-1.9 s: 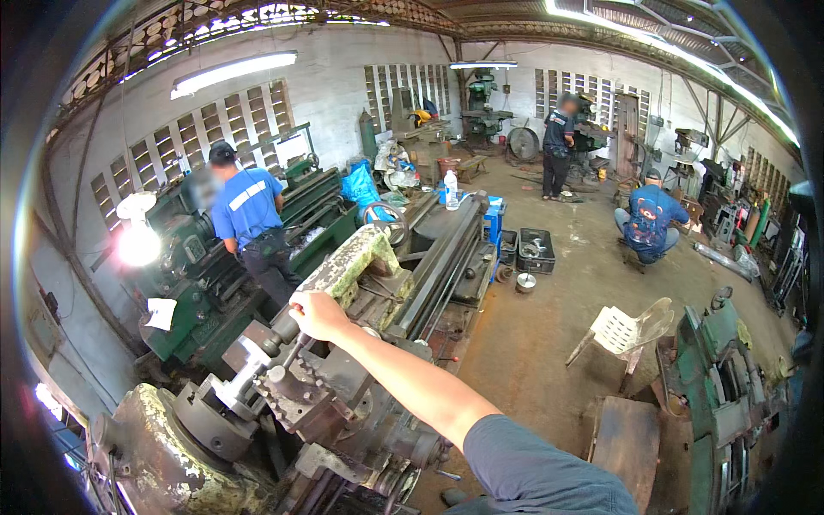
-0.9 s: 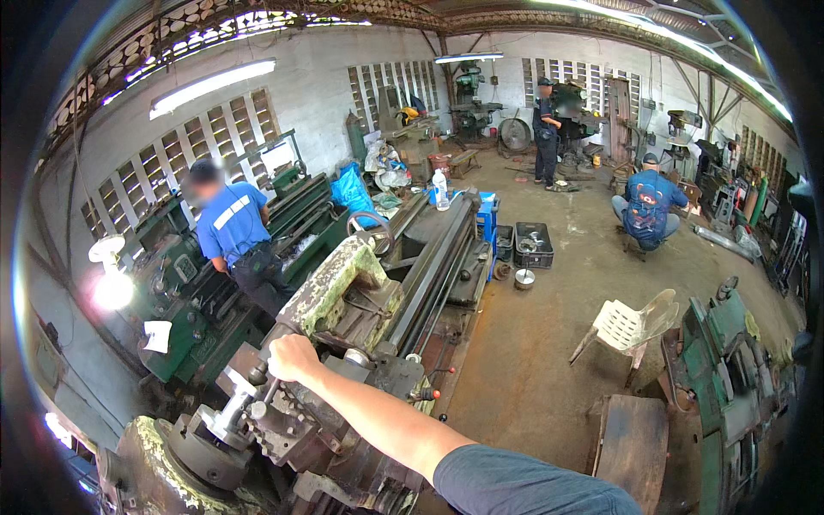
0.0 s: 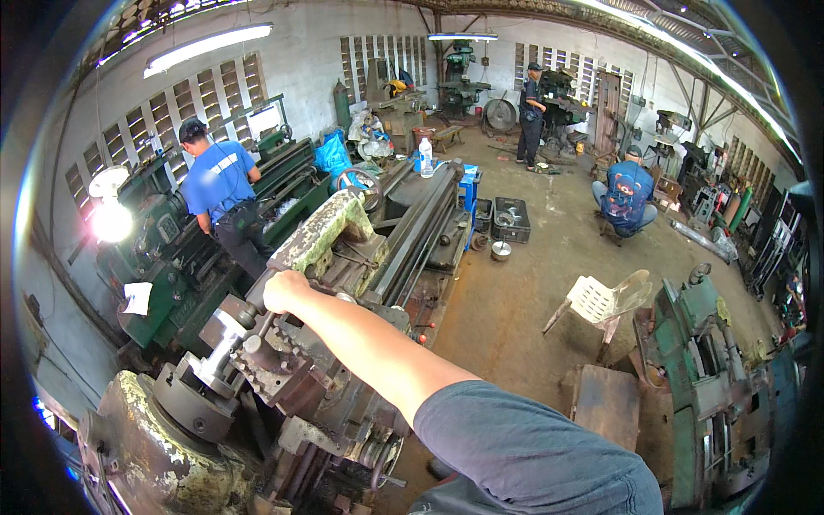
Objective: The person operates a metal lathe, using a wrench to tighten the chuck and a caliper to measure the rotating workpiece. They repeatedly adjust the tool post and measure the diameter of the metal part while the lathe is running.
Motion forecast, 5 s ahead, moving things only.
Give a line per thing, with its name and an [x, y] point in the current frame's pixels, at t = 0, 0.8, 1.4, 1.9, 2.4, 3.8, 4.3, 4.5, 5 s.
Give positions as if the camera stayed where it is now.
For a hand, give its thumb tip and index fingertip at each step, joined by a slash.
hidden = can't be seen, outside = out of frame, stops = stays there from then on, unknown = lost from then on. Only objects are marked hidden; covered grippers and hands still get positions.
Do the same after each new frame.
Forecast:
cross-slide ball crank handle: hidden [422, 425] [422, 425] [422, 425] [422, 425] [444, 419] [440, 423] [438, 423] [428, 434]
left hand: outside outside outside outside outside [322, 500]/[319, 498] outside outside [389, 494]/[374, 485]
right hand: [279, 304]/[280, 302] [182, 342]/[186, 329] [155, 318]/[159, 305] [264, 298]/[275, 298] [264, 296]/[277, 295] [443, 447]/[443, 448] [445, 433]/[451, 430] [446, 432]/[454, 430] [437, 447]/[442, 447]

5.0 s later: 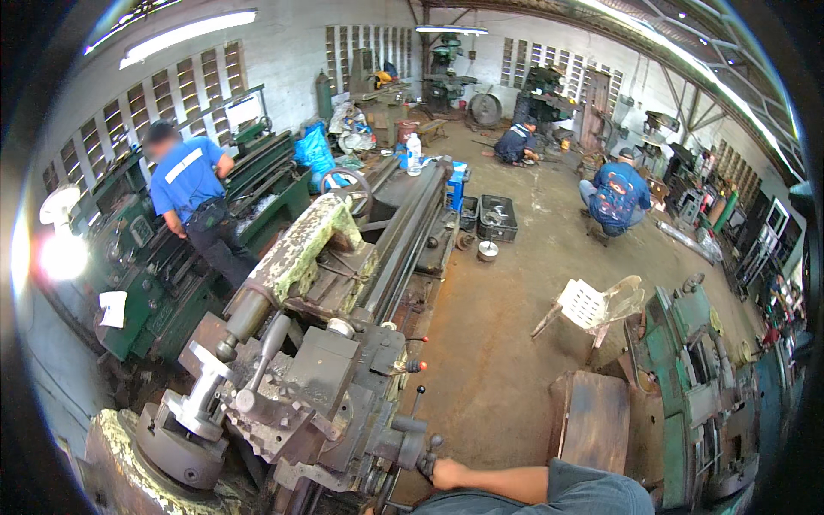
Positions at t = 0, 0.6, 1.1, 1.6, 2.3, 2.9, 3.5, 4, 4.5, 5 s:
long silver hex key: hidden hidden hidden hidden hidden hidden hidden outside [217, 428] [219, 408]
square tool post with locking lever: [268, 415] [268, 413] [269, 417] [275, 421] [323, 384] [328, 351] [318, 390] [318, 395] stops
left hand: outside/[373, 507] [385, 508]/[378, 505] [385, 510]/[376, 506] [385, 513]/[371, 508] outside unknown
right hand: [438, 470]/[443, 469] [438, 466]/[444, 463] [432, 473]/[438, 470] [435, 467]/[440, 465] [453, 452]/[457, 449] [454, 430]/[454, 426] [447, 460]/[452, 457] [443, 451]/[449, 448] [449, 438]/[454, 435] [447, 451]/[451, 447]

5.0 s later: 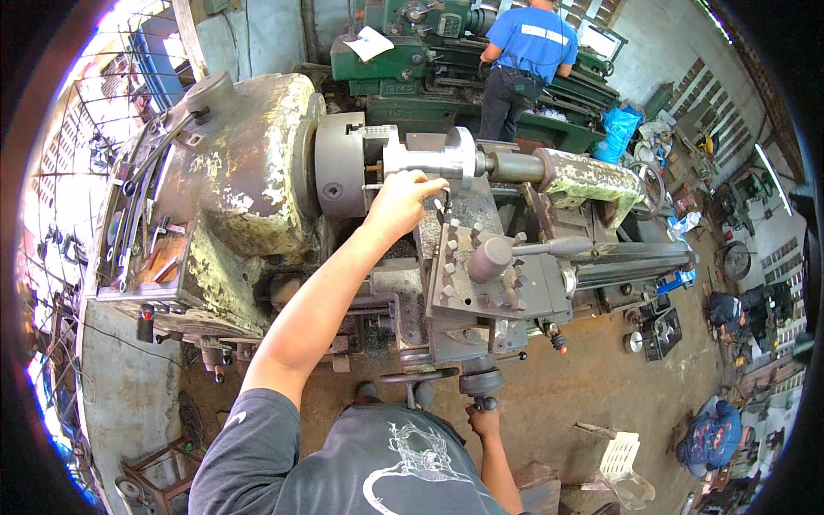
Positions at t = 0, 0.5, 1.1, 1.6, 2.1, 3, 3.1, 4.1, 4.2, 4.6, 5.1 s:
long silver hex key: [435, 188] [436, 193] [426, 192] [427, 193] [409, 202] stops
carriage handwheel: [420, 375] [420, 375] [420, 375] [420, 375] [420, 375] [420, 375] [420, 375] [420, 375] [420, 375] [417, 377] [423, 392]
left hand: [418, 198]/[444, 185] [423, 205]/[444, 189] [418, 193]/[397, 205] [422, 191]/[401, 191] [426, 426]/[419, 391] outside/[323, 486] outside/[326, 482] [384, 243]/[368, 257] [370, 296]/[352, 312] [423, 399]/[426, 404] [446, 400]/[447, 401]
right hand: [468, 408]/[473, 409] [544, 378]/[549, 370] [526, 211]/[539, 223] [529, 209]/[537, 219] [422, 412]/[421, 384] [366, 504]/[372, 499] [369, 498]/[372, 493] [557, 282]/[555, 281] [549, 316]/[547, 316] [466, 424]/[465, 425] [503, 420]/[502, 420]

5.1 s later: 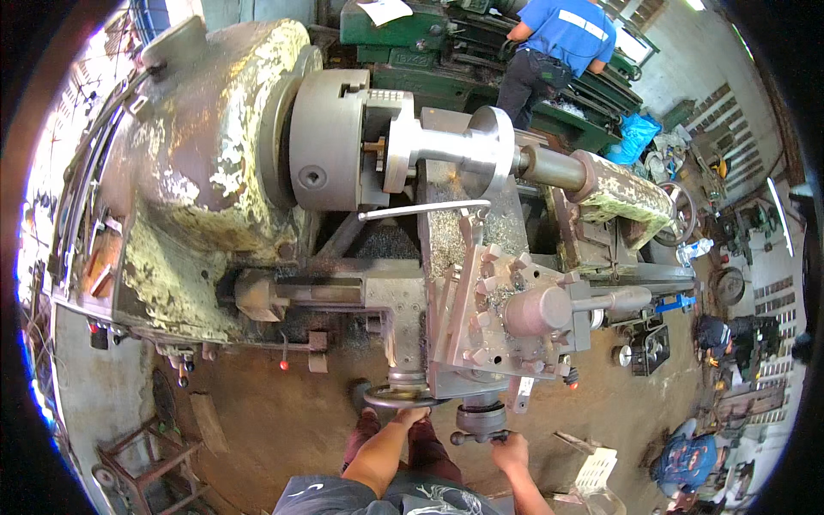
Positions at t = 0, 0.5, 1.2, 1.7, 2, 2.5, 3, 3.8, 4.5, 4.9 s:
long silver hex key: [426, 207] [426, 207] [436, 156] [461, 180] [468, 180] [475, 185] [460, 183] [467, 197] [446, 194] [446, 193]
square tool post with locking lever: [510, 315] [512, 314] [524, 331] stops
left hand: [430, 408]/[431, 409] [407, 453]/[406, 447] [448, 170]/[456, 167] [447, 185]/[464, 179] [458, 183]/[471, 179] [460, 185]/[470, 179] [437, 188]/[457, 181] [446, 210]/[456, 196] [353, 198]/[347, 189] [433, 203]/[405, 194]
right hand: [491, 444]/[490, 443] [474, 439]/[474, 442] [526, 428]/[541, 414] [617, 348]/[626, 329] [626, 282]/[633, 267] [571, 244]/[582, 230] [574, 243]/[584, 232] [561, 240]/[572, 227] [353, 227]/[375, 219] [360, 213]/[366, 202]

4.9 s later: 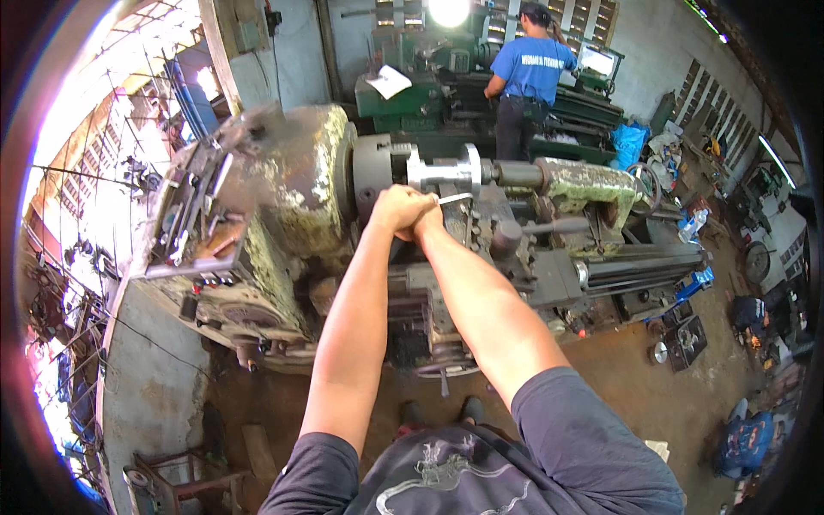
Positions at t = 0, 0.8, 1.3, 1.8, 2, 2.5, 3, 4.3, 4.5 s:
long silver hex key: [445, 200] [416, 190] [416, 156] [485, 181] [492, 183] [498, 200] [492, 193] [508, 194] [504, 184]
left hand: [435, 200]/[421, 202] [414, 191]/[413, 174] [414, 195]/[407, 179] [476, 197]/[471, 189] [471, 192]/[470, 187] [467, 198]/[468, 195] [475, 202]/[465, 198] [503, 197]/[491, 202] [501, 192]/[490, 196]
right hand: [396, 221]/[399, 216] [418, 196]/[412, 189] [420, 161]/[416, 155] [497, 156]/[498, 154] [515, 174]/[515, 175] [529, 208]/[524, 207] [519, 186]/[518, 188] [571, 182]/[561, 179] [535, 153]/[528, 154]

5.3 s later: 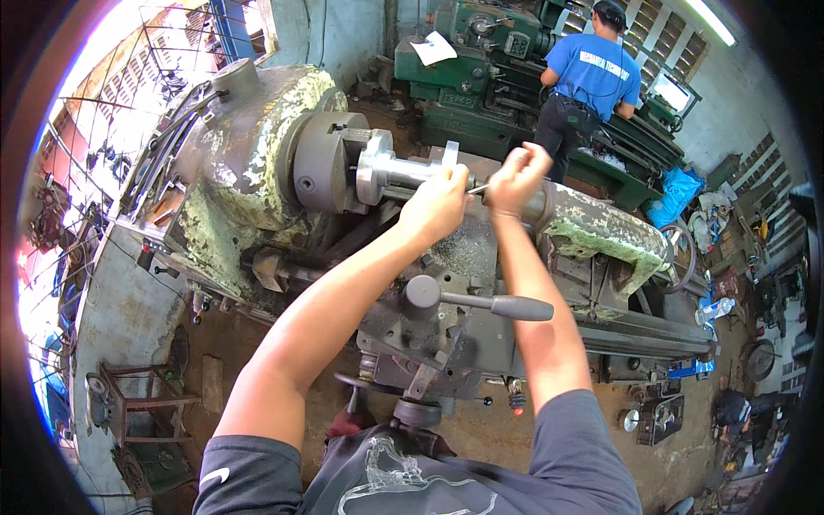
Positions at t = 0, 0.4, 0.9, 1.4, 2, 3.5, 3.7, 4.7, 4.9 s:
long silver hex key: [475, 189] [450, 176] [427, 192] [420, 195] [424, 213] [425, 206] [420, 206] [420, 210] [407, 201]
left hand: [468, 196]/[459, 183] [445, 183]/[451, 158] [416, 190]/[431, 182] [408, 195]/[415, 185] [420, 214]/[423, 211] [410, 204]/[427, 201] [404, 201]/[425, 200] [411, 214]/[416, 209] [403, 201]/[390, 198]
right hand: [525, 153]/[529, 148] [611, 234]/[608, 233] [513, 262]/[523, 255] [520, 263]/[529, 256] stops

